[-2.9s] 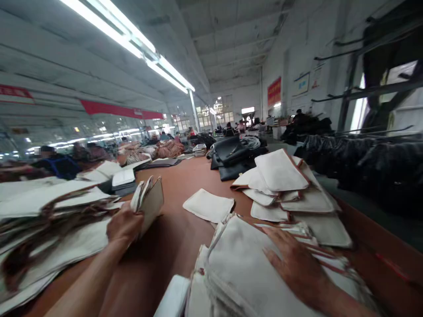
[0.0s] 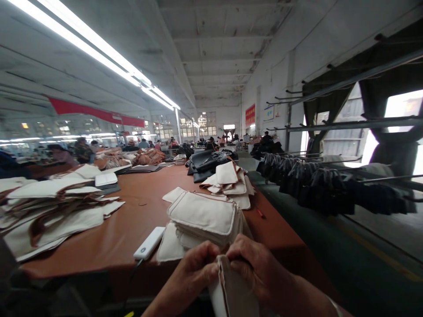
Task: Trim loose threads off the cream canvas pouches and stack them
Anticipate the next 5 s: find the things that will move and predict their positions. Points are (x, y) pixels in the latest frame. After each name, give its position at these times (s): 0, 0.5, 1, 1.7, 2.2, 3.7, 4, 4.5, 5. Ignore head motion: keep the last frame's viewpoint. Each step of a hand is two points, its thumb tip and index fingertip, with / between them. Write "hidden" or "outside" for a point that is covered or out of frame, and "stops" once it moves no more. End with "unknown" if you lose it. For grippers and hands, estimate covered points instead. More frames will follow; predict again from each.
cream canvas pouch with brown lining: (231, 292) (234, 301) (240, 298) (249, 303) (254, 308) (260, 312) (257, 315) (254, 309) (253, 313)
left hand: (221, 265)/(219, 268) (225, 275)/(224, 293) (238, 283)/(232, 298) (251, 285)/(239, 293) (248, 285)/(246, 298) (253, 292)/(247, 308) (252, 289)/(244, 314) (248, 303)/outside (250, 302)/outside
right hand: (233, 267)/(229, 267) (237, 277)/(240, 286) (240, 272)/(246, 285) (248, 286)/(248, 288) (253, 283)/(250, 287) (262, 297)/(270, 310) (263, 295)/(269, 310) (277, 264)/(282, 270) outside

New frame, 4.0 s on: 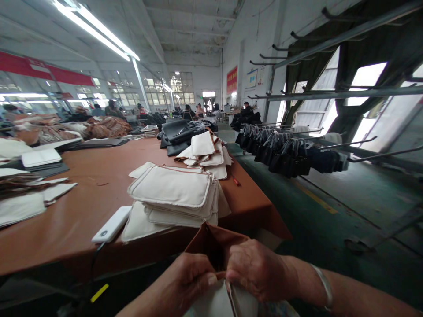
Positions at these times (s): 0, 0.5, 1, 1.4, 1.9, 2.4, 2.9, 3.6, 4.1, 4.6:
cream canvas pouch with brown lining: (221, 295) (220, 283) (219, 287) (229, 279) (224, 306) (203, 283) outside (211, 299) (216, 290) (220, 287)
left hand: (218, 271)/(208, 294) (214, 280)/(212, 292) (216, 280)/(216, 296) (202, 283)/(194, 290) (229, 271)/(225, 280) (170, 312)/(173, 292) (206, 305)/(198, 302) (208, 282)/(203, 290) (212, 275)/(208, 284) (203, 262)/(206, 269)
right hand: (229, 275)/(235, 284) (246, 242)/(251, 244) (234, 304)/(245, 297) (248, 266)/(262, 268) (221, 298)/(212, 241) (219, 219)/(215, 210) (193, 291)/(193, 271) (205, 308)/(211, 275) (215, 273)/(218, 273) (220, 269)/(217, 272)

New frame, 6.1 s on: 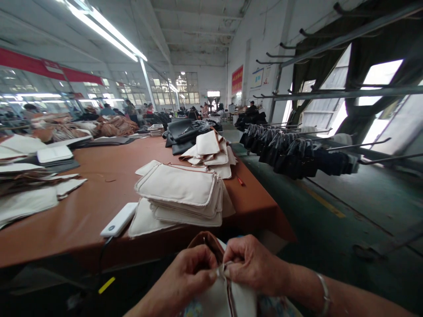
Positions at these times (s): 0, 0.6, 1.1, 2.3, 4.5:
cream canvas pouch with brown lining: (228, 292) (223, 299) (223, 302) (232, 296) (208, 142)
left hand: (219, 274)/(214, 278) (226, 279)/(221, 290) (232, 272)/(216, 290) (229, 278)/(215, 297) unknown
right hand: (225, 275)/(226, 273) (232, 279)/(229, 285) (238, 290)/(232, 290) (229, 274)/(239, 288) (191, 166)/(191, 167)

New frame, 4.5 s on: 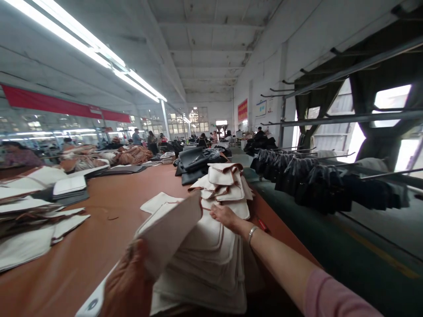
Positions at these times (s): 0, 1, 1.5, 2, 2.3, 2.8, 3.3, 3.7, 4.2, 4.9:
right hand: (206, 210)/(206, 210) outside outside outside outside outside outside outside outside unknown

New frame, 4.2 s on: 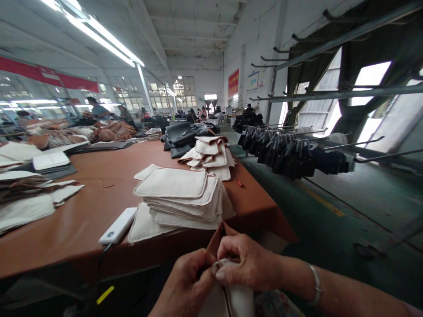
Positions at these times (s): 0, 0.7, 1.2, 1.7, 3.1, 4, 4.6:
cream canvas pouch with brown lining: (228, 292) (222, 300) (234, 295) (235, 296) (227, 285) (203, 285) (208, 298)
left hand: (223, 267)/(216, 282) (219, 265)/(216, 292) (225, 274)/(212, 293) (220, 277)/(208, 295) unknown
right hand: (219, 277)/(223, 269) (231, 282)/(227, 293) (229, 250)/(232, 278) (228, 282)/(243, 285) (213, 244)/(235, 250) (206, 228)/(205, 237) (214, 280)/(213, 273)

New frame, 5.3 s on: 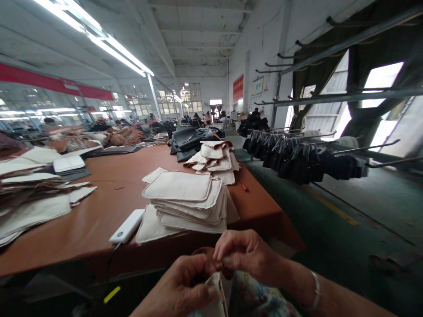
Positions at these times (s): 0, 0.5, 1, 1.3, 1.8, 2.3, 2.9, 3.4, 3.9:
cream canvas pouch with brown lining: (218, 295) (222, 294) (222, 299) (235, 292) (234, 294) (232, 299) (227, 301) (241, 307) (236, 305)
left hand: (221, 290)/(219, 291) (222, 283)/(214, 292) (225, 272)/(213, 288) (225, 269)/(216, 286) (228, 265)/(221, 285) (226, 269)/(220, 283) (232, 261)/(235, 304) (243, 288)/(218, 304) (232, 282)/(216, 307)
right hand: (221, 261)/(220, 261) (220, 251)/(222, 260) (226, 277)/(227, 284) (225, 260)/(233, 274) (229, 273)/(228, 274) (233, 272)/(230, 278) (237, 283)/(235, 292) (238, 286)/(230, 273) (236, 282)/(240, 291)

